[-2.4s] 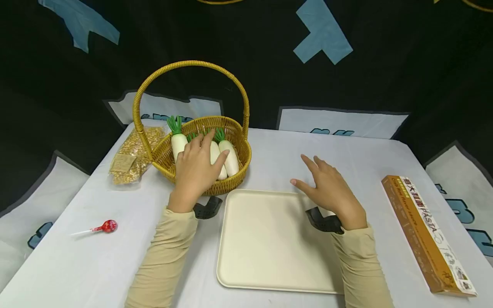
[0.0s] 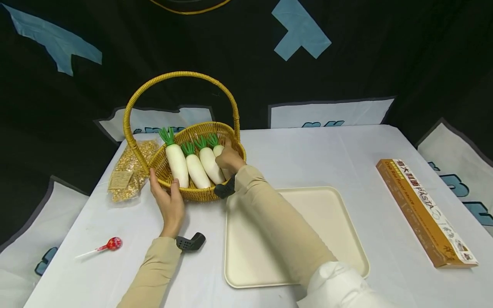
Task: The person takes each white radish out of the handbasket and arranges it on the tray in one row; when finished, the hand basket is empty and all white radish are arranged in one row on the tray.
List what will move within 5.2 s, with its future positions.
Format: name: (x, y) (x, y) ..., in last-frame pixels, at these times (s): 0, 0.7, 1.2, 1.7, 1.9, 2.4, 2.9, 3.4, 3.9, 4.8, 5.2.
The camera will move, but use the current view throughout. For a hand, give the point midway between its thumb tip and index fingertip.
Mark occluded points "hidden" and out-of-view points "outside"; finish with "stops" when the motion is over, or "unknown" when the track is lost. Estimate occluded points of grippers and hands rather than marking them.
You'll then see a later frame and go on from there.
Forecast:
white radish with green top: (221, 159) (221, 160) (213, 160) (219, 153) (218, 156) (226, 200) (243, 239) (239, 240) stops
right hand: (219, 147) (214, 149) (204, 152) (213, 148) (215, 149) (219, 196) (232, 233) (227, 233) (229, 229) (234, 209) (227, 170)

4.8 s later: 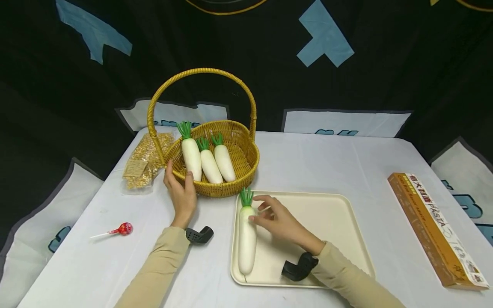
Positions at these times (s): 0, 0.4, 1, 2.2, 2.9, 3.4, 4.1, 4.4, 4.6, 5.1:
white radish with green top: (224, 162) (224, 162) (224, 162) (222, 161) (226, 146) (267, 169) (283, 241) stops
right hand: (246, 207) (242, 168) (226, 143) (212, 153) (221, 138) (260, 162) (272, 231) (270, 237) stops

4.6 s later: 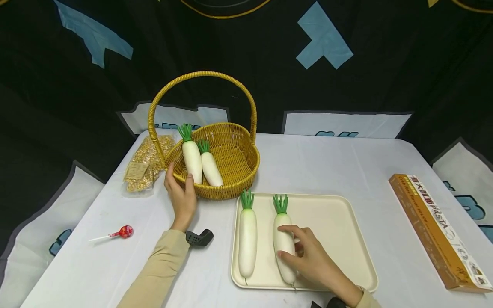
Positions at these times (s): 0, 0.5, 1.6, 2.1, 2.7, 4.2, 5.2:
white radish with green top: (211, 169) (211, 169) (211, 169) (211, 169) (211, 168) (215, 149) (309, 222)
right hand: (271, 240) (273, 240) (269, 199) (216, 154) (208, 159) (207, 143) (301, 216)

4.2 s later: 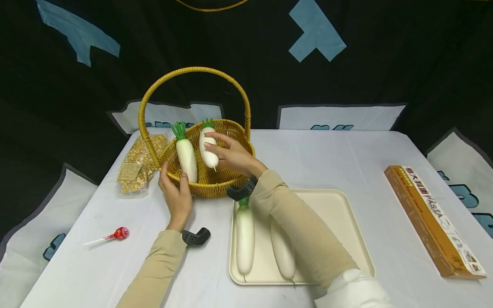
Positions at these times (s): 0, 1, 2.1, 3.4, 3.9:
white radish with green top: (209, 147) (306, 217) (321, 238) stops
right hand: (201, 141) (297, 212) (313, 228) (237, 191) (190, 163)

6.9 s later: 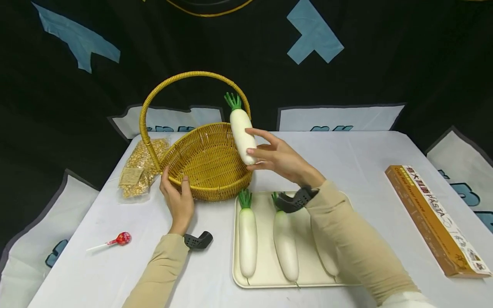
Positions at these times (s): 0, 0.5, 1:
white radish with green top: (243, 136) (323, 181) (358, 228)
right hand: (241, 144) (323, 190) (352, 233)

